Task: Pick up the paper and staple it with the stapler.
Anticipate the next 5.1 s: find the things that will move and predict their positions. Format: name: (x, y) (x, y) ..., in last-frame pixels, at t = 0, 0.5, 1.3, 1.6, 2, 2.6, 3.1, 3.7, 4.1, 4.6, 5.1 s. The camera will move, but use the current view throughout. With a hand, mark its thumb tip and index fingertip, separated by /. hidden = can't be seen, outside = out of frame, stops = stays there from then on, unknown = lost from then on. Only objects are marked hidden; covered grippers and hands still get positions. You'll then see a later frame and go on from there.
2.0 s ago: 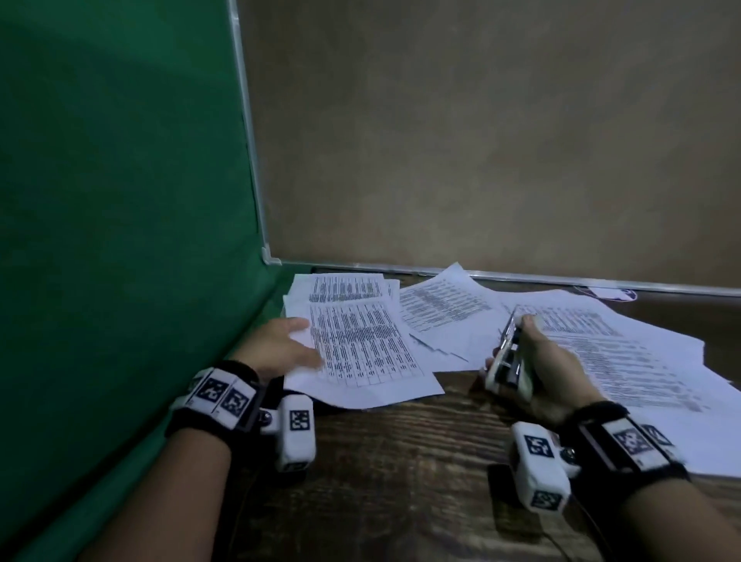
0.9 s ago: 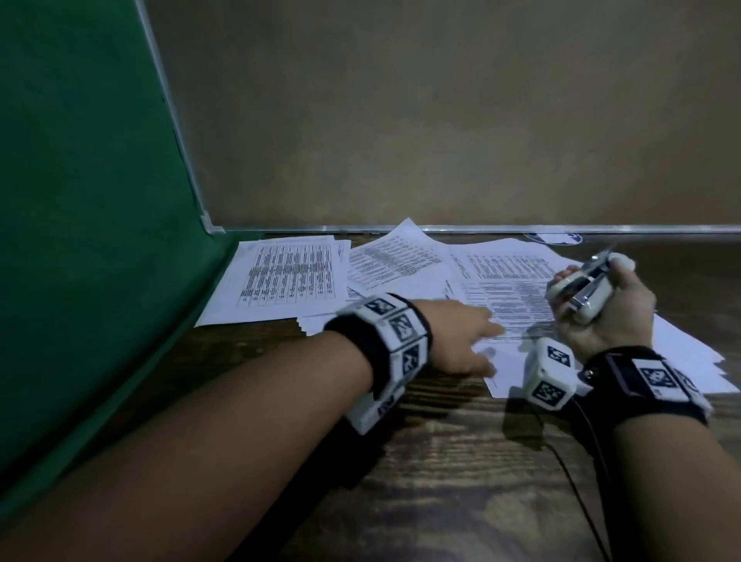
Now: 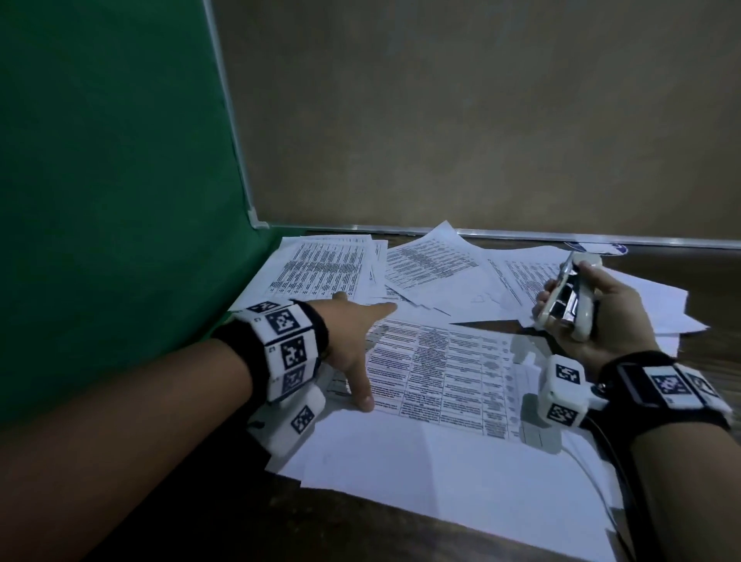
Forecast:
pale gray stapler: (572, 297) (574, 296) (582, 293) (583, 291) (583, 291) (563, 288) (506, 307) (436, 301) (428, 302) stops
paper packet with printed table and wide margin: (446, 411) (449, 412) (436, 411) (442, 425) (410, 365) (408, 301) (413, 365) (375, 390) (380, 395) (382, 400) (384, 404)
left hand: (368, 407)/(391, 298) (377, 356)/(367, 298) (350, 306)/(383, 254) (349, 343)/(351, 330) (343, 256)/(366, 260) (354, 197)/(386, 201) (361, 337)/(384, 291) (375, 315)/(384, 281) (393, 323)/(402, 289) (395, 325)/(396, 296) (396, 325)/(397, 296)
right hand: (578, 261)/(561, 275) (575, 259)/(559, 275) (585, 254)/(563, 265) (586, 251)/(566, 263) (588, 249)/(568, 260) (563, 247)/(537, 254) (491, 260)/(476, 290) (417, 318)/(425, 301) (407, 315)/(429, 307) (403, 314)/(434, 309) (398, 313)/(439, 312)

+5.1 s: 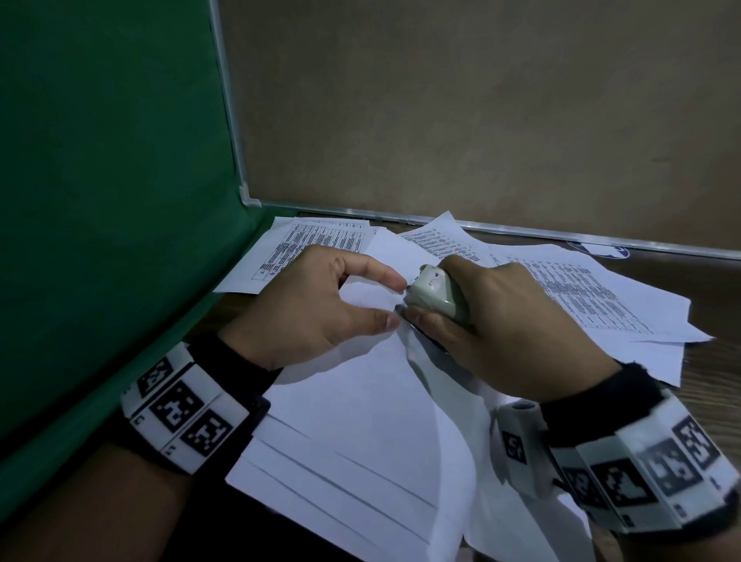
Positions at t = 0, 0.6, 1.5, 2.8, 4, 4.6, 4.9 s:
pale gray stapler: (437, 297) (474, 275) (437, 295) (427, 297) (424, 291) (429, 290) (429, 296)
paper packet with printed table and wide margin: (382, 406) (379, 396) (381, 392) (377, 398) (374, 392) (376, 389) (378, 387)
left hand: (400, 319)/(403, 287) (383, 314)/(391, 278) (388, 315)/(396, 277) (408, 309)/(406, 271) (390, 312)/(394, 279) (394, 311)/(401, 278) (392, 315)/(399, 285)
right hand: (406, 306)/(448, 307) (442, 253)/(467, 279) (412, 308)/(428, 291) (398, 310)/(441, 304) (396, 305)/(435, 295) (398, 301)/(429, 289) (406, 314)/(421, 295)

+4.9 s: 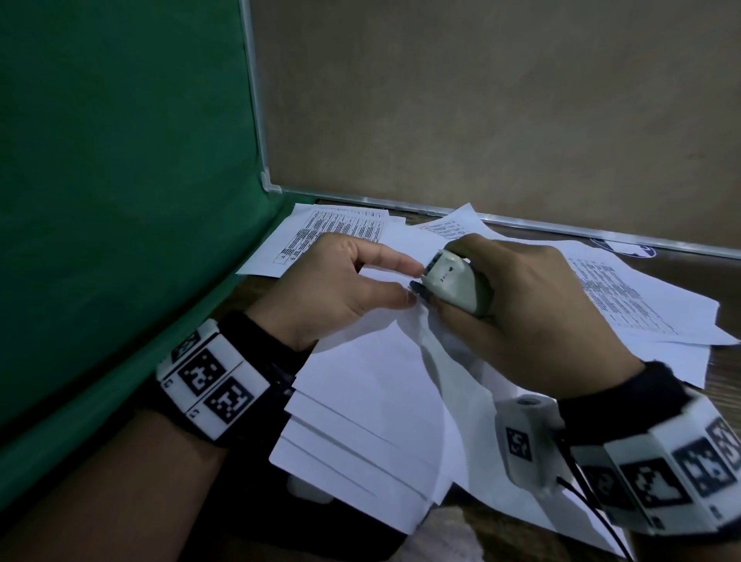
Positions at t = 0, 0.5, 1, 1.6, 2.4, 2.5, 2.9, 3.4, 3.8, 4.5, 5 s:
pale gray stapler: (455, 283) (463, 275) (456, 281) (594, 199) (528, 232) (489, 262) (481, 258) (539, 220) (467, 289) (468, 277) (471, 275)
paper packet with printed table and wide margin: (399, 371) (399, 371) (402, 373) (438, 324) (416, 315) (428, 339) (437, 251) (436, 180) (407, 296) (438, 296) (436, 299)
left hand: (417, 301)/(423, 272) (411, 290)/(418, 258) (405, 300)/(415, 269) (369, 248)/(379, 252) (343, 241)/(354, 221) (362, 271)/(374, 247) (389, 219)/(396, 186) (344, 196)/(343, 180) (379, 271)/(385, 252) (420, 262)/(440, 245) (418, 260)/(436, 249)
right hand: (432, 299)/(446, 282) (442, 292)/(466, 288) (436, 300)/(454, 295) (551, 188)/(570, 202) (491, 229)/(512, 245) (456, 267)/(479, 264) (454, 262)/(472, 253) (503, 214)/(528, 209) (439, 300)/(463, 298) (436, 288)/(457, 275) (441, 281)/(466, 284)

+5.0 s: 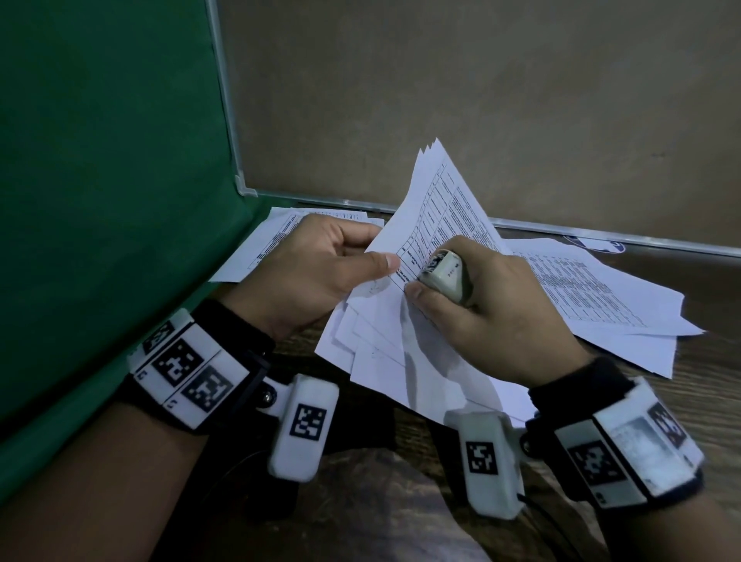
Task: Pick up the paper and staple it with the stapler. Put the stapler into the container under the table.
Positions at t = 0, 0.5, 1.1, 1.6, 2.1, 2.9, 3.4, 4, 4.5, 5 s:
pale gray stapler: (445, 277) (446, 285) (451, 285) (514, 377) hidden hidden hidden (520, 377) (669, 385) (669, 385)
paper packet with printed table and wide margin: (411, 301) (421, 300) (418, 318) (397, 318) hidden hidden hidden (406, 287) (420, 281) (407, 222)
left hand: (391, 263)/(410, 252) (392, 292)/(409, 216) (378, 307)/(396, 279) (351, 308)/(368, 284) unknown
right hand: (415, 284)/(440, 286) (411, 289)/(442, 298) (416, 279)/(444, 295) (455, 277)/(476, 325) unknown

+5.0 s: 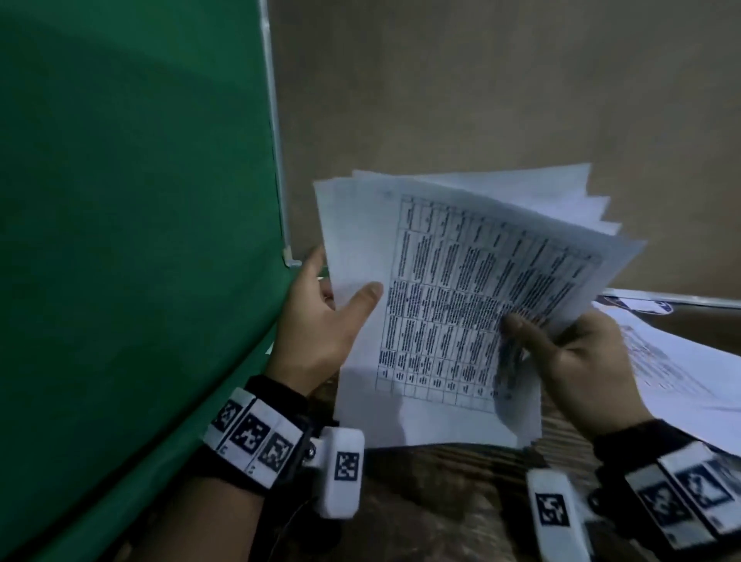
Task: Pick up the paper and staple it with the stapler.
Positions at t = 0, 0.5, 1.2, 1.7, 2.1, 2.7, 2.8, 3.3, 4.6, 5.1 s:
pale gray stapler: outside outside outside outside outside (575, 348) (553, 275) (569, 228) (590, 233) (636, 229)
paper packet with printed table and wide margin: (457, 307) (503, 303) (519, 301) (508, 313) (461, 384) (433, 382) (445, 380) (524, 375) (551, 408) (504, 416)
left hand: (377, 283)/(352, 245) (407, 285)/(367, 240) (395, 298)/(381, 250) (387, 292)/(398, 278) (385, 316)/(400, 299) (378, 324)/(391, 283) (382, 325)/(395, 281) (432, 334)/(448, 279) (451, 354)/(489, 306) (418, 401)/(435, 344)
right hand: (508, 321)/(510, 324) (537, 317)/(541, 299) (542, 322)/(549, 294) (540, 329)/(533, 319) (558, 373)/(586, 341) (546, 311)/(556, 337) (546, 238)/(539, 250) (551, 192)/(553, 200) (552, 181)/(565, 198) (642, 172)/(652, 194)

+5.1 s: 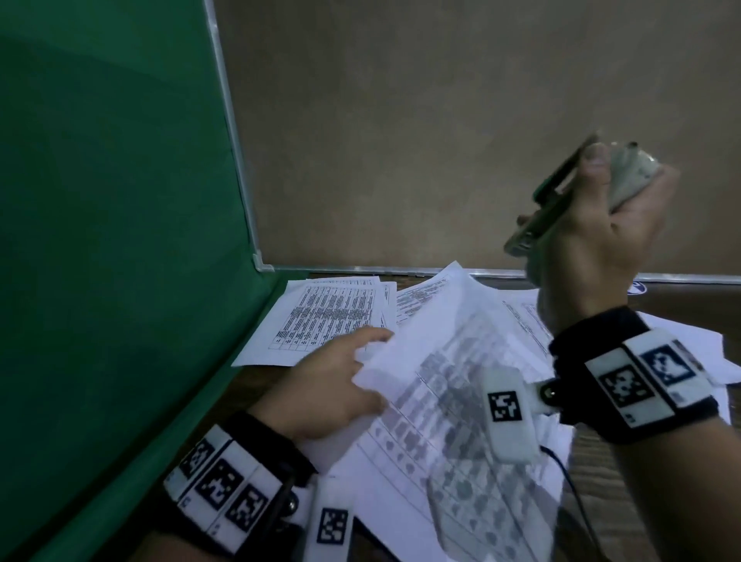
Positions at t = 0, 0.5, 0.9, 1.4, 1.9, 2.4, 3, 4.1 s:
pale gray stapler: (585, 203) (611, 360) (642, 373) (680, 370) (688, 371) (698, 370) outside (465, 388)
paper packet with printed table and wide margin: (452, 423) (345, 333) (373, 327) stops
fanned packet of printed sheets: (426, 292) (426, 292) (426, 292) (426, 292) (508, 320) (534, 321) (517, 271) (425, 406)
left hand: (388, 404)/(402, 343) (300, 338)/(296, 335) (395, 339)/(395, 322) (452, 339)/(461, 338) (439, 343)/(482, 326) (478, 286)/(500, 266) (485, 207)/(462, 230) (440, 377)/(443, 331)
right hand: (596, 147)/(609, 169) (582, 322)/(581, 344) (605, 326)/(603, 353) (627, 311)/(606, 341) (625, 311)/(606, 342) (633, 306)/(609, 336) (630, 294)/(582, 288) (449, 375)/(459, 331)

